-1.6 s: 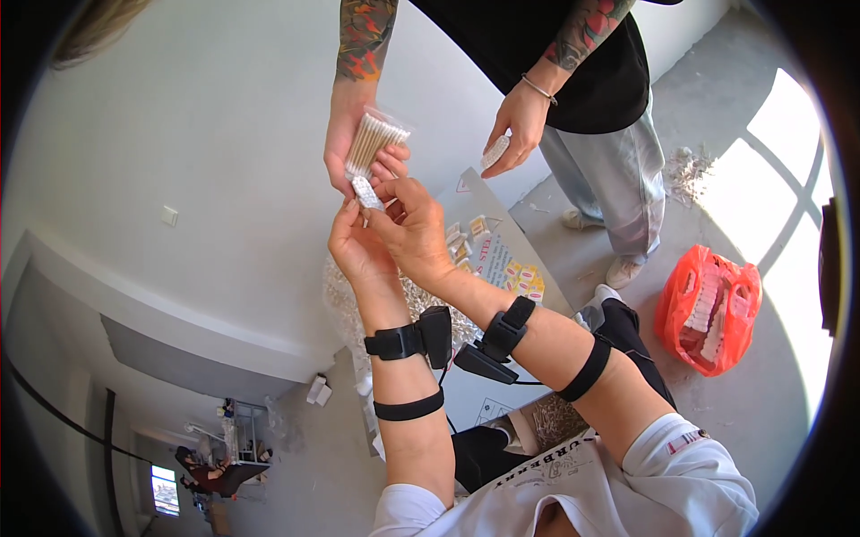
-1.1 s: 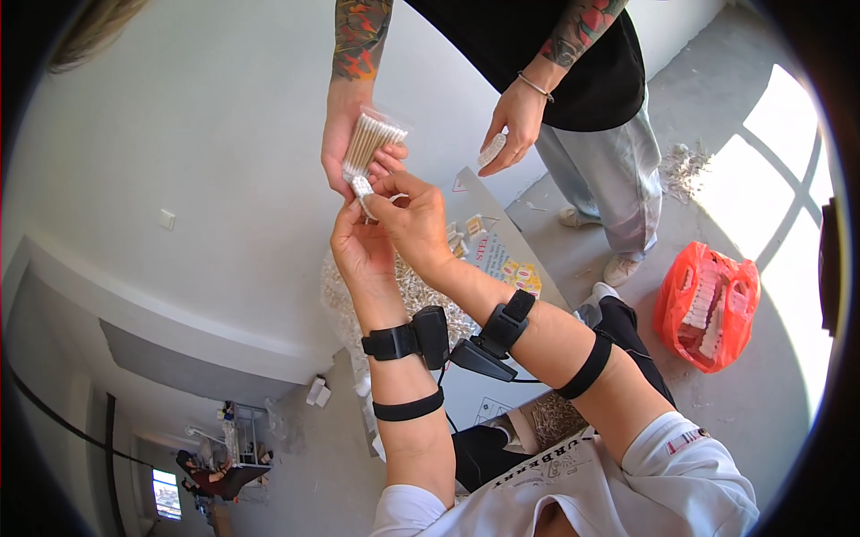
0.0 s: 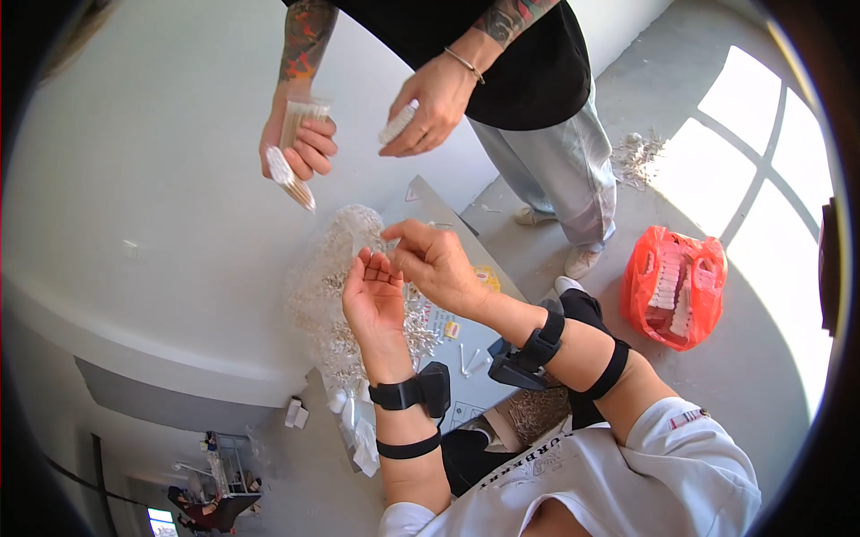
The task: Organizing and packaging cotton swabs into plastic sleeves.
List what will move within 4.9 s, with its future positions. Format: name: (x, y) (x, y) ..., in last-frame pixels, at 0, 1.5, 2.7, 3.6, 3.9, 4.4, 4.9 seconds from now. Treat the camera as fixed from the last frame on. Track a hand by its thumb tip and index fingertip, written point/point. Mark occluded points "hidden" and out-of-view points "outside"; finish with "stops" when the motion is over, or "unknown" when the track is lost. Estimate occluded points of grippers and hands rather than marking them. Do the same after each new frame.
left hand: (351, 257)/(365, 250) (459, 380)/(453, 392) (485, 377)/(475, 379) (458, 380)/(458, 383) stops
right hand: (405, 247)/(402, 222) (505, 340)/(515, 338) (538, 349)/(534, 341) stops

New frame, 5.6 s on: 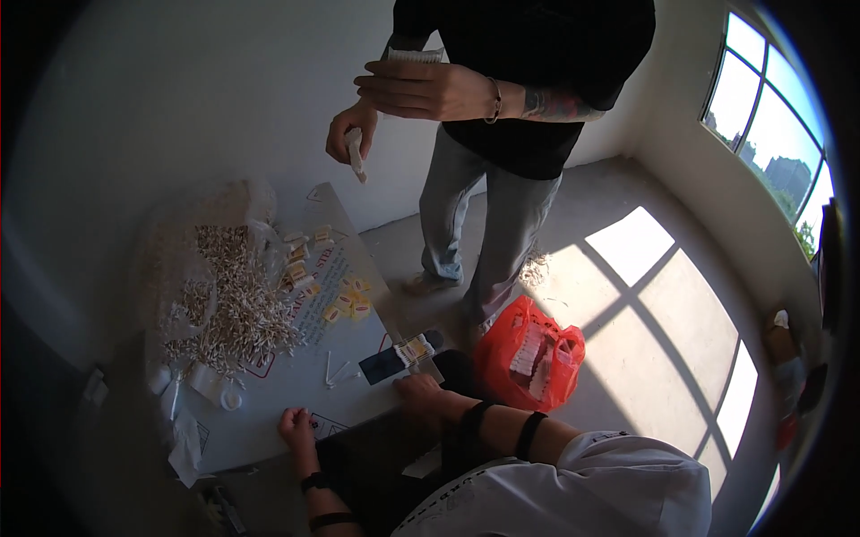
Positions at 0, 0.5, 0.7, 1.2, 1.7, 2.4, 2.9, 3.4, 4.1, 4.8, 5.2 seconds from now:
right hand: (402, 404)/(400, 392) (390, 401)/(390, 392) (377, 394)/(379, 386) stops

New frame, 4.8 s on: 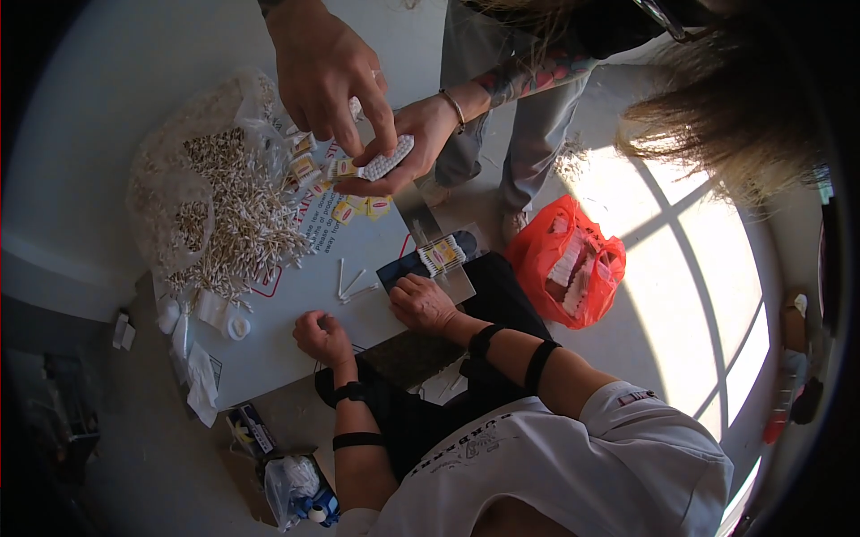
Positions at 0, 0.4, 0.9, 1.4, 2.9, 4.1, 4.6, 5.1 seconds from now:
right hand: (395, 307)/(400, 299) (394, 306)/(401, 299) (393, 306)/(400, 298) (393, 306)/(400, 299) (396, 305)/(402, 299) (403, 280)/(408, 273) (415, 220)/(415, 194) (413, 215)/(420, 187)

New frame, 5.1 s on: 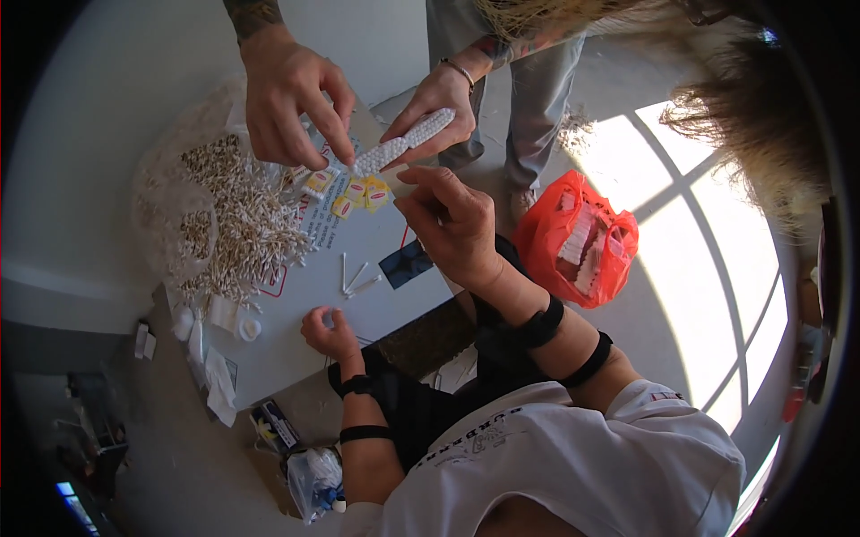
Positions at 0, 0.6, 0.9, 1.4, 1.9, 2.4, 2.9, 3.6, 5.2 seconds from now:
left hand: (334, 308)/(326, 309) (374, 187)/(342, 163) (382, 178)/(351, 152) (380, 176)/(353, 155) (383, 176)/(358, 160) (381, 174)/(362, 160) (383, 175)/(357, 158) (378, 175)/(358, 159) (377, 173)/(357, 159)
right hand: (403, 206)/(406, 178) (429, 217)/(432, 203) (424, 221)/(427, 208) (421, 222)/(418, 191) (408, 223)/(401, 173) (409, 223)/(399, 174) (405, 225)/(398, 172) stops

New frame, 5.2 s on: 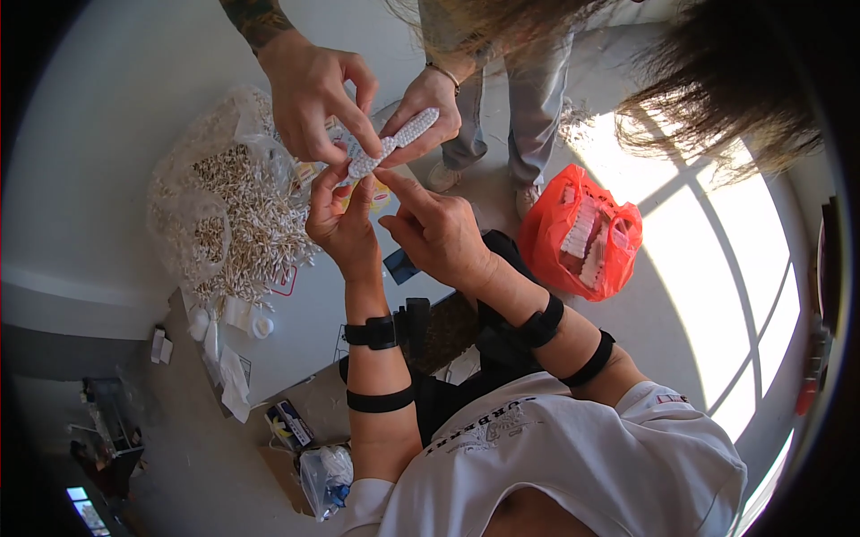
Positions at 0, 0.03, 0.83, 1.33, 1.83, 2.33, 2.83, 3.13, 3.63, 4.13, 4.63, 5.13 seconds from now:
left hand: (368, 176)/(350, 163) (368, 175)/(350, 163) (347, 224)/(342, 224) (349, 256)/(347, 255) (357, 235)/(336, 225) (384, 167)/(361, 148) (371, 168)/(360, 152) (371, 167)/(360, 151) (377, 162)/(362, 149) (374, 164)/(362, 149) (361, 167)/(349, 150) (363, 165)/(351, 154)
right hand: (393, 225)/(384, 174) (394, 225)/(384, 174) (428, 214)/(422, 174) (410, 196)/(408, 139) (400, 169)/(390, 137) (398, 185)/(392, 166) (395, 202)/(381, 171) (393, 201)/(382, 170) (396, 195)/(377, 164) (393, 189)/(380, 159) (391, 195)/(376, 163) (386, 203)/(367, 171)

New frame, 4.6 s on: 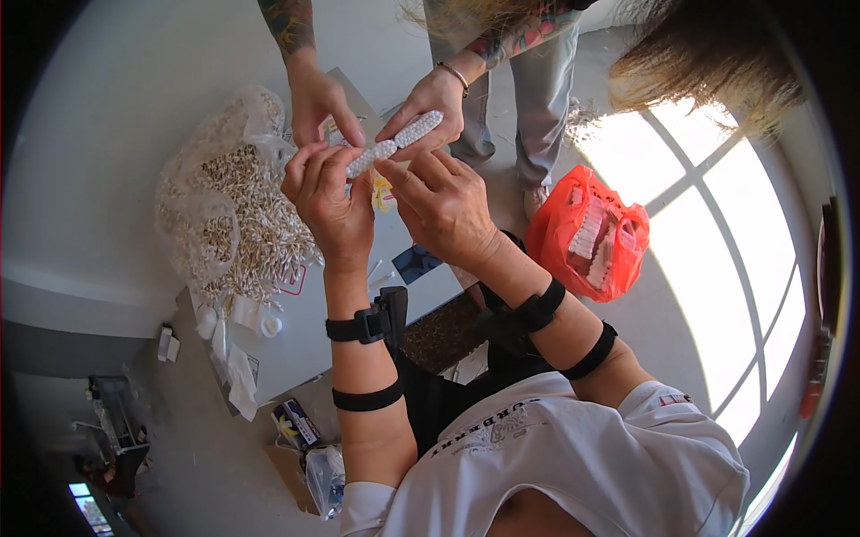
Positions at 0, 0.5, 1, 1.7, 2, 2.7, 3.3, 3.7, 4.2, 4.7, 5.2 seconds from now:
left hand: (371, 168)/(359, 151) (373, 166)/(361, 155) (375, 165)/(357, 153) (368, 168)/(350, 154) (372, 163)/(355, 150) (373, 161)/(354, 155) (364, 171)/(348, 160) (356, 173)/(346, 157) (359, 182)/(340, 165) (421, 378)/(410, 376) (376, 287)/(351, 269)
right hand: (401, 196)/(386, 164) (396, 204)/(377, 172) (395, 205)/(378, 175) (395, 208)/(371, 181) (395, 205)/(376, 181) (400, 206)/(389, 189) (396, 207)/(388, 193) (391, 205)/(383, 191) (400, 214)/(391, 196) (532, 329)/(536, 323) (472, 290)/(479, 284)

